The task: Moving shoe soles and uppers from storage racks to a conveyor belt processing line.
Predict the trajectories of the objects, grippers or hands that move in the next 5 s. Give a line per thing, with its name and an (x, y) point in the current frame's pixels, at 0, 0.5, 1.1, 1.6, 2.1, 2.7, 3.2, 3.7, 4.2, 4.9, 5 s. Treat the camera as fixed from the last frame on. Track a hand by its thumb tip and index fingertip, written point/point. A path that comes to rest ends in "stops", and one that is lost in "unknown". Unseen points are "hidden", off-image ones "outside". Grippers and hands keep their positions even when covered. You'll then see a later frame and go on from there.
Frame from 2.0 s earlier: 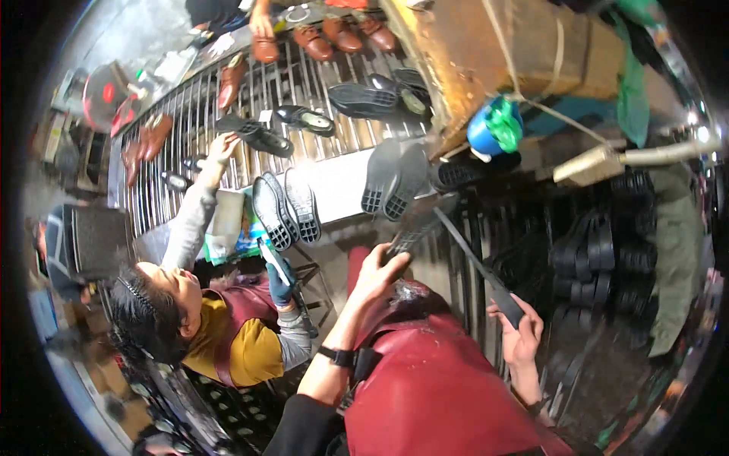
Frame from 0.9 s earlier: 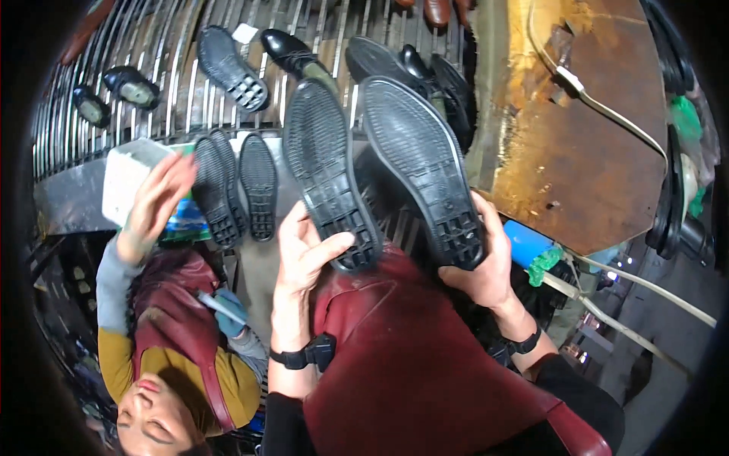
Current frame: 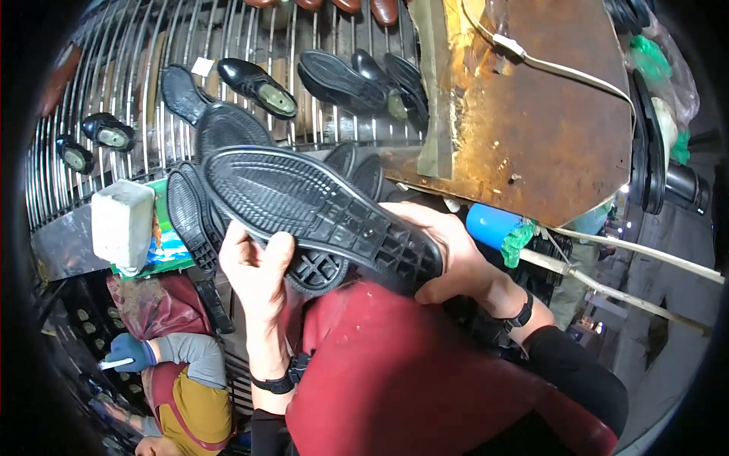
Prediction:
black rubber sole: (241, 135) (271, 226) (251, 208) (359, 274) (431, 333) (421, 321) (438, 305) hidden hidden hidden hidden
black rubber sole: (321, 214) (257, 74) (285, 86) stops
left hand: (289, 231)/(273, 204) (290, 260)/(282, 238) (247, 224)/(305, 216) (339, 290)/(346, 299) (404, 349)/(409, 363) (415, 315)/(410, 317) (417, 322)/(418, 299) (364, 301)/(355, 280) (301, 387)/(290, 381) (315, 439)/(314, 439) (305, 453)/(306, 452)
right hand: (417, 288)/(376, 210) (275, 103)/(289, 82) (341, 213)/(353, 184) (385, 327)/(378, 306) (421, 371)/(421, 351) (433, 333)/(425, 316) (452, 277)/(462, 283) (421, 289)/(434, 277) (324, 298)/(326, 294) (301, 418)/(294, 412) (293, 433)/(282, 428)

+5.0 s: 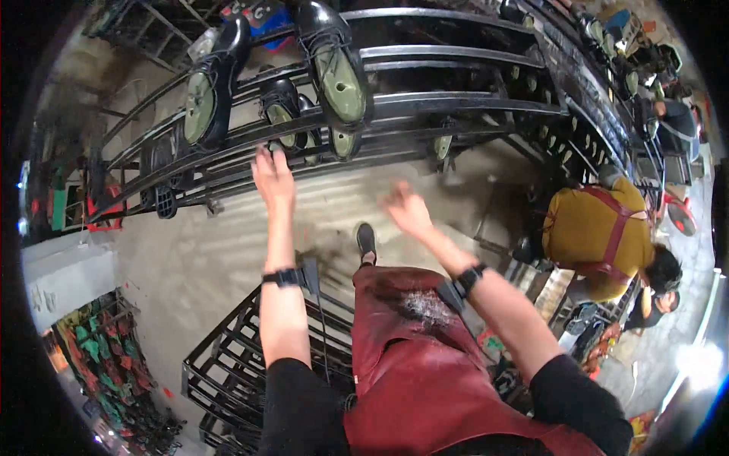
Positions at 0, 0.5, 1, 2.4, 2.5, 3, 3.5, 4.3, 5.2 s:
black leather shoe upper: (345, 137) (315, 106) (489, 304) (593, 338) (598, 325) (600, 300) stops
black leather shoe upper: (281, 111) (343, 188) (402, 260) (579, 325) (581, 323) (590, 329) (609, 321) (621, 222) (627, 247)
left hand: (277, 151)/(265, 147) (251, 140)/(242, 135) (387, 289)/(375, 257) (571, 330)/(579, 314) (573, 330)/(580, 314) (585, 339)/(589, 323) (604, 335)/(606, 318) (611, 217)/(615, 225) (590, 271)/(589, 276)
right hand: (379, 202)/(392, 189) (307, 152)/(337, 126) (467, 326)/(480, 309) (586, 338)/(584, 340) (592, 324)/(588, 329) (591, 302)/(592, 308) (611, 321)/(605, 320) (620, 227)/(620, 233) (582, 331)/(579, 331)

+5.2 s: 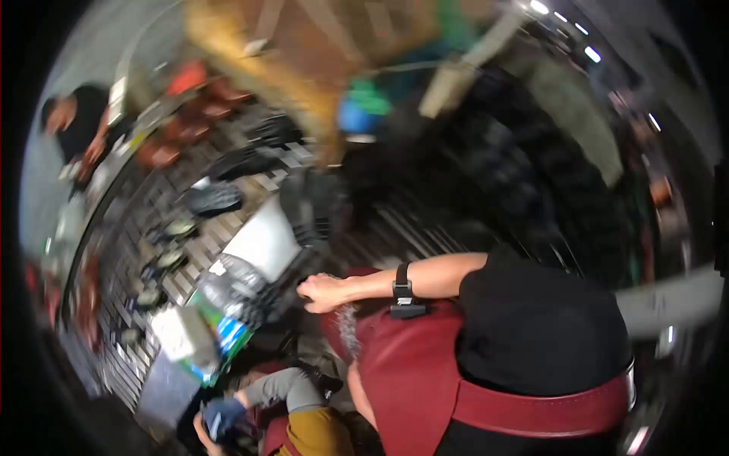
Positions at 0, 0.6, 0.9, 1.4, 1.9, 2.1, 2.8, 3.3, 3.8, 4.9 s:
black rubber sole: hidden hidden hidden (500, 253) (416, 265) (374, 270) (195, 187) (186, 194) (197, 183) (197, 183)
black rubber sole: hidden hidden hidden hidden (378, 228) (330, 239) (232, 260) (213, 262) (145, 235) hidden
left hand: (232, 337)/(231, 326) (461, 223)/(456, 196) (470, 226)/(462, 193) (466, 266)/(458, 248) (440, 293)/(411, 247) (396, 291)/(355, 237) (252, 247)/(247, 243) (224, 249)/(224, 243) (200, 236)/(179, 246) (408, 353)/(403, 355)
right hand: (292, 298)/(293, 290) (482, 223)/(486, 232) (481, 224)/(481, 226) (500, 272)/(501, 262) (469, 297)/(458, 242) (431, 288)/(407, 233) (211, 190)/(213, 163) (202, 201)/(202, 176) (180, 248)/(159, 222) (170, 241)/(170, 230)

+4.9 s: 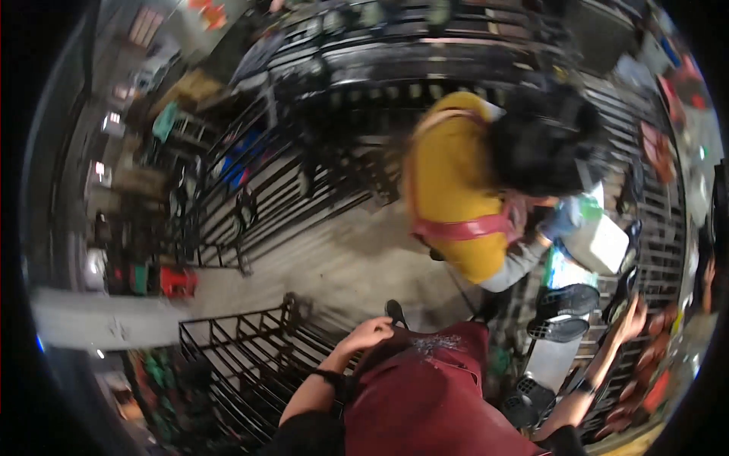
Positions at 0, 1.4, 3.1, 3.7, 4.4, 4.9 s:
black leather shoe upper: hidden (251, 175) (392, 375) (328, 412) (317, 437) (317, 437)
black leather shoe upper: hidden (225, 206) (368, 315) (361, 431) (343, 451) (343, 451)
left hand: (389, 333)/(388, 322) (228, 261)/(232, 260) (314, 328)/(350, 319) (357, 412)/(373, 427) (369, 449)/outside outside
right hand: (633, 292)/(634, 293) (250, 237)/(256, 236) (351, 378)/(377, 389) (327, 400)/(321, 402) (326, 424)/(316, 427) outside/(380, 453)

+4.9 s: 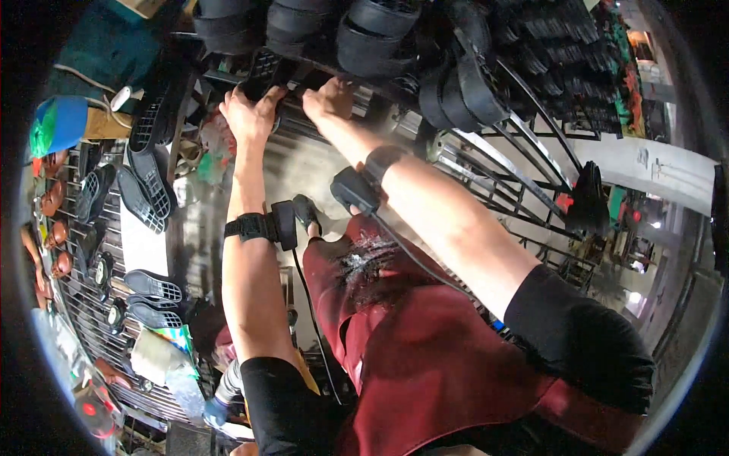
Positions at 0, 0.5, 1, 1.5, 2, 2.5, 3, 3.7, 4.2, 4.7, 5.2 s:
pair of black rubber soles: (262, 74) (255, 67) (299, 45) (222, 104) (312, 145) (320, 176) (247, 205) (214, 194) (190, 172) (164, 191) (178, 175)
black rubber sole: (139, 199) (139, 199) (139, 199) (139, 199) (139, 199) (139, 199) (139, 199) (134, 194) (115, 218) (95, 264) (106, 251)
left hand: (290, 81)/(254, 73) (269, 91)/(232, 75) (288, 81)/(260, 61) (244, 145)/(204, 137) (301, 232)/(291, 207) (325, 241)/(315, 207) (280, 262)/(260, 233) (171, 187)/(146, 200) (121, 246)/(121, 218) (101, 287)/(96, 259) (98, 254)/(105, 261)
right hand: (316, 81)/(346, 74) (362, 116)/(366, 107) (327, 88)/(365, 73) (327, 82)/(379, 70) (294, 199)/(300, 166) (342, 230)/(331, 183) (271, 253)/(268, 203) (254, 239)/(237, 197) (219, 208)/(204, 168) (182, 223)/(175, 188) (191, 218)/(200, 164)

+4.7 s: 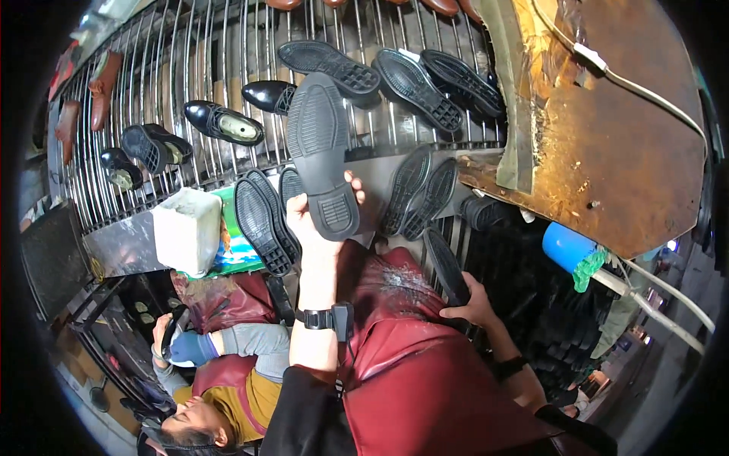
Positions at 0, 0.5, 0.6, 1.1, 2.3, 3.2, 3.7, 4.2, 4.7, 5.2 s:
pair of black rubber soles: (445, 268) (448, 261) (451, 263) (456, 261) (447, 270) (432, 265) (447, 265) (456, 257) (415, 221) (408, 224)
black rubber sole: (321, 156) (273, 91) (279, 88) (286, 93) (294, 97) stops
black rubber sole: (406, 189) (406, 189) (406, 189) (406, 189) (379, 207) (205, 126) (225, 115) stops
black rubber sole: (432, 198) (432, 198) (432, 198) (432, 198) (432, 198) (432, 198) (432, 198) (339, 229) (143, 201) (115, 158)
left hand: (302, 191)/(335, 165) (276, 91)/(262, 101) (280, 94)/(270, 101) (268, 101)/(260, 110) (389, 252)/(366, 225) (213, 120)/(220, 127) (419, 222)/(409, 184) (320, 270)/(361, 237) (148, 241)/(158, 195) (124, 156)/(115, 163)
right hand: (443, 312)/(450, 278) (441, 309)/(454, 272) (441, 309)/(457, 272) (442, 310)/(456, 270) (442, 311)/(449, 275) (430, 309)/(440, 273) (441, 311)/(457, 275) (449, 293)/(456, 268) (422, 275)/(422, 237) (413, 275)/(419, 236)

